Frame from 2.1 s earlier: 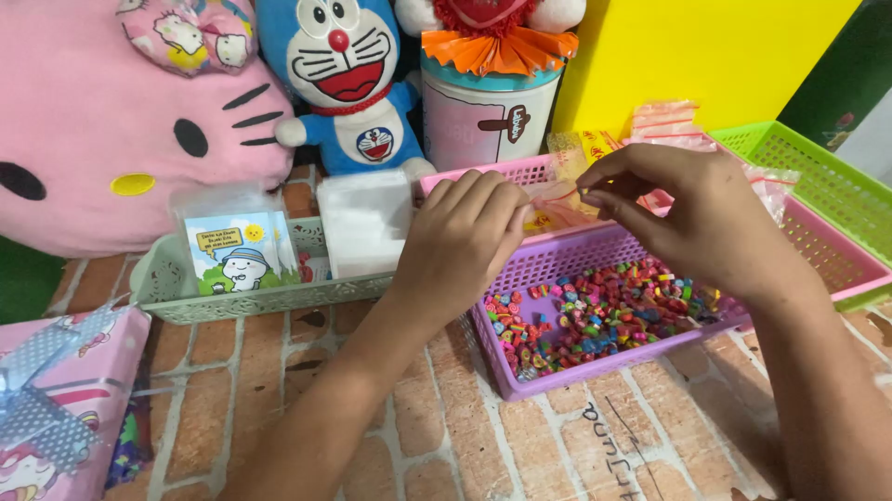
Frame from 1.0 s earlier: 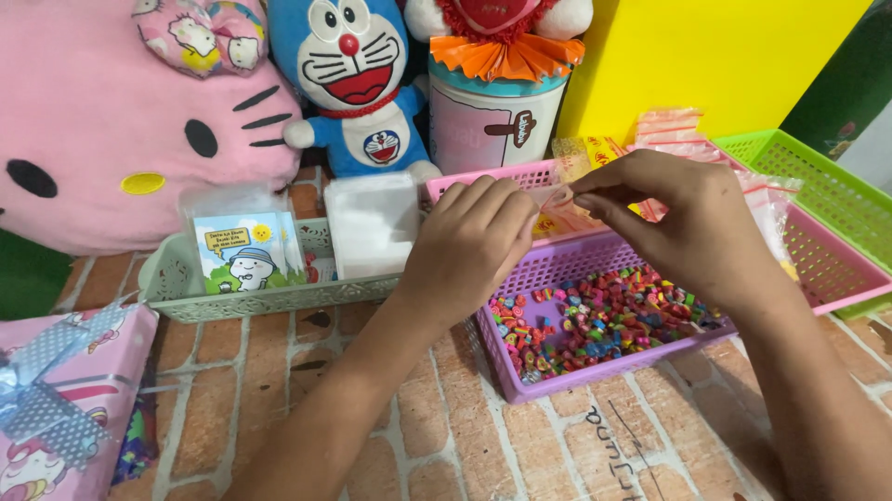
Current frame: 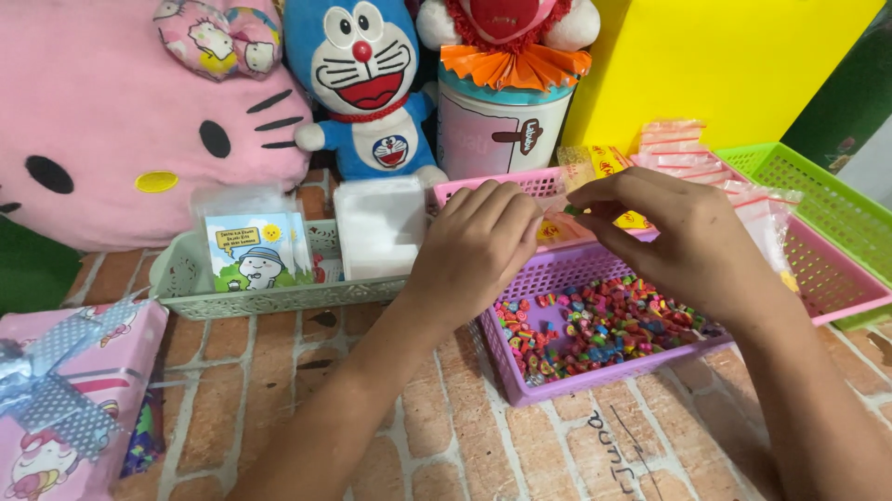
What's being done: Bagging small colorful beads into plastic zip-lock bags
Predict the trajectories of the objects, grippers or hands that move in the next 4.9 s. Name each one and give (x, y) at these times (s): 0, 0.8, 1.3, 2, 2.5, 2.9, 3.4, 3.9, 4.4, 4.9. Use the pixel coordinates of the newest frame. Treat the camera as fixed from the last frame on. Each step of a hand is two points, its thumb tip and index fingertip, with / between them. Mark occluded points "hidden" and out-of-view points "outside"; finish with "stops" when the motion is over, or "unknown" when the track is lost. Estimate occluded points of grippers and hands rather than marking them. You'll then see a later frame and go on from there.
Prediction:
right hand: (592, 228)/(577, 204) (590, 211)/(589, 191) (586, 223)/(593, 220) (573, 237)/(562, 219) (601, 214)/(584, 185) (588, 219)/(574, 193) (578, 215)/(570, 181) (572, 219)/(565, 182) (583, 219)/(564, 191) (603, 204)/(588, 183)

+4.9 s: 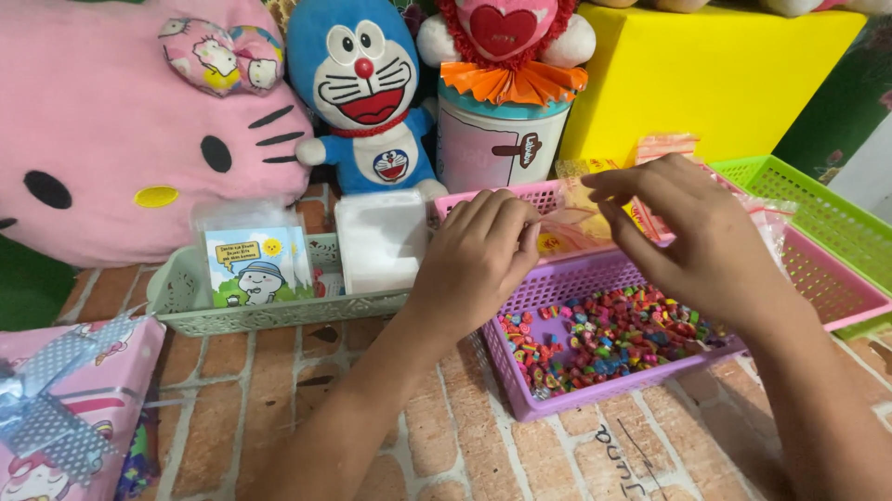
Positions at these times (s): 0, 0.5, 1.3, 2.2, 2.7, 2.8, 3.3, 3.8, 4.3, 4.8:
small pink bead: hidden hidden hidden (589, 280) (597, 212) (586, 214) (572, 220) hidden hidden hidden
small green bead: hidden hidden hidden hidden (607, 219) (605, 219) (596, 217) (590, 216) (585, 215) (579, 214)
right hand: (605, 215)/(590, 195) (580, 361)/(581, 339) (586, 361)/(578, 361) (625, 287)/(595, 274) (621, 231)/(613, 214) (608, 228)/(601, 214) (591, 232)/(585, 216) (589, 230)/(582, 209) (580, 224)/(582, 211) (585, 228)/(570, 205)

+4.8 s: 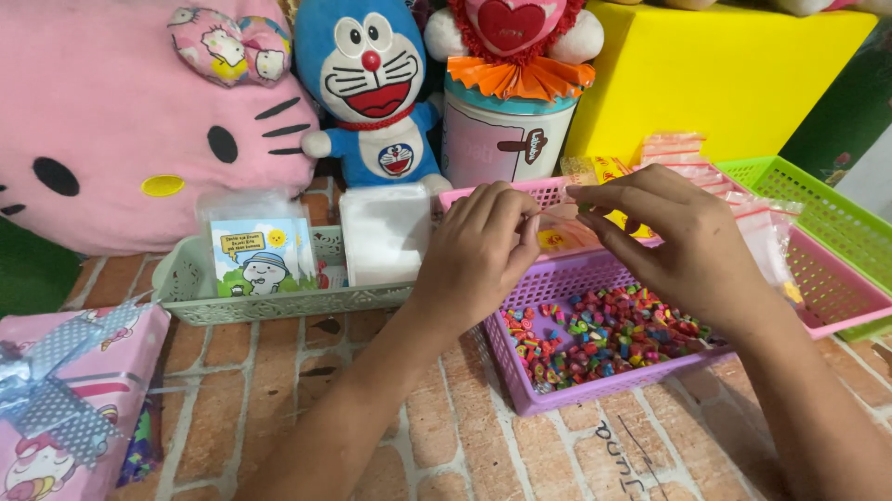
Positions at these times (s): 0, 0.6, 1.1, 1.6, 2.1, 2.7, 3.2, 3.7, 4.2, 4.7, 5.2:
right hand: (589, 223)/(575, 200) (584, 229)/(596, 213) (582, 233)/(587, 220) (585, 239)/(574, 227) (641, 269)/(695, 301) (668, 288)/(704, 283) (718, 319)/(709, 313) (731, 311)/(715, 304) (600, 228)/(589, 212) (575, 225)/(562, 213) (595, 218)/(598, 211)

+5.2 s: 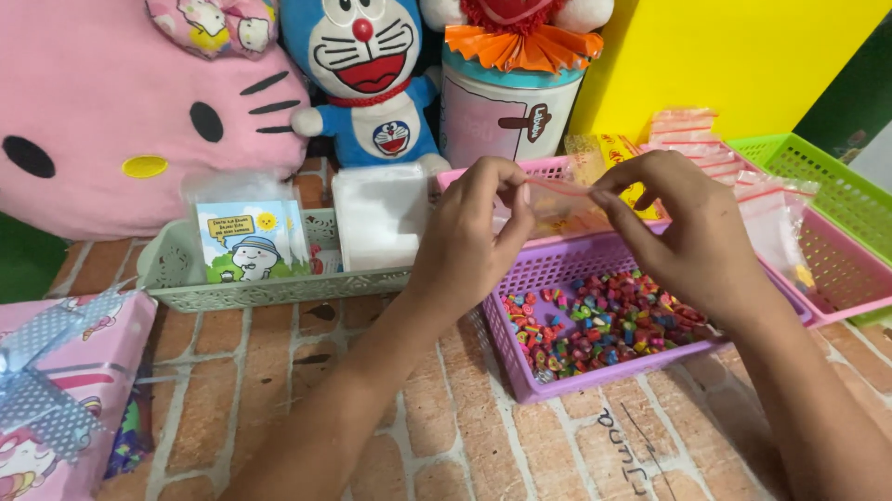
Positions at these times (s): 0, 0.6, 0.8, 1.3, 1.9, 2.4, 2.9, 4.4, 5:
clear zip-lock bag with red seal: (560, 210) (596, 234) (588, 227) (592, 224) (593, 216) (602, 228) (612, 229) (782, 253) (776, 233)
left hand: (521, 190)/(522, 188) (610, 175)/(621, 169) (595, 182)/(592, 178) (606, 176)/(603, 173) (581, 165)/(576, 173) (603, 186)/(606, 183) (621, 196)/(586, 174) (687, 240)/(680, 210) (620, 267)/(615, 267)
right hand: (599, 200)/(603, 192) (637, 177)/(643, 158) (626, 189)/(626, 186) (634, 185)/(626, 190) (646, 177)/(645, 189) (656, 171)/(650, 191) (651, 171)/(641, 166) (777, 206)/(771, 193) (610, 302)/(622, 297)

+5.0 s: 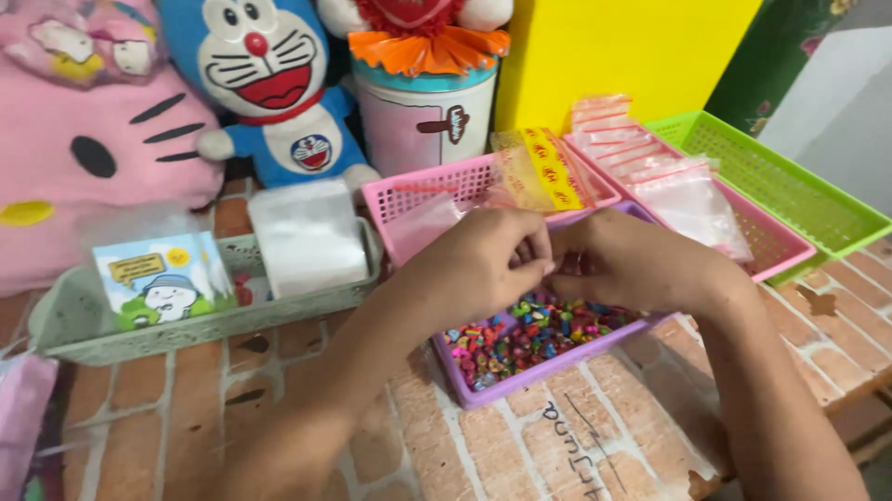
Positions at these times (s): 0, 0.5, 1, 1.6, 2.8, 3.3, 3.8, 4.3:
clear zip-lock bag with red seal: (422, 221) (422, 221) (422, 221) (422, 221) hidden hidden (456, 214) (443, 214)
small red bead: hidden hidden hidden (521, 284) (509, 232) (510, 230) (535, 298) (533, 301)
left hand: (547, 263)/(543, 262) (492, 334)/(484, 320) (481, 331)/(484, 339) (496, 292)/(508, 280) (508, 237)/(503, 230) (494, 228)/(483, 218) (456, 220)/(454, 190) (431, 184)/(430, 188)
right hand: (545, 296)/(556, 290) (514, 351)/(517, 341) (546, 333)/(532, 333) (542, 286)/(516, 279) (507, 259)/(507, 222) (513, 254)/(508, 230) (555, 308)/(532, 303) (540, 317)/(525, 307)

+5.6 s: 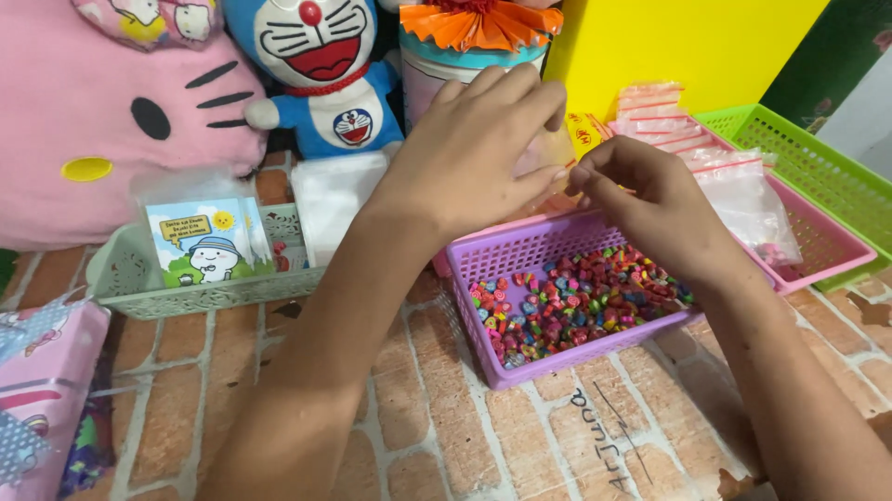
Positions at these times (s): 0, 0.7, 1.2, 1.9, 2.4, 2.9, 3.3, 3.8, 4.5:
clear zip-lock bag with red seal: (546, 156) (595, 144) (560, 173) (590, 164) (596, 146) (607, 120) (608, 143) (608, 113) (584, 161)
left hand: (558, 176)/(543, 139) (581, 112)/(577, 117) (540, 84)/(537, 99) (593, 129)/(574, 126) (594, 135)/(569, 134) (582, 151)/(585, 153) (579, 189)/(574, 162) (565, 154)/(595, 81) (566, 178)/(614, 126)
right hand: (580, 176)/(575, 183) (619, 140)/(638, 99) (583, 193)/(576, 211) (627, 137)/(632, 130) (622, 138)/(594, 166) (605, 154)/(603, 156) (585, 176)/(598, 167) (628, 175)/(625, 157) (603, 181)/(619, 160)

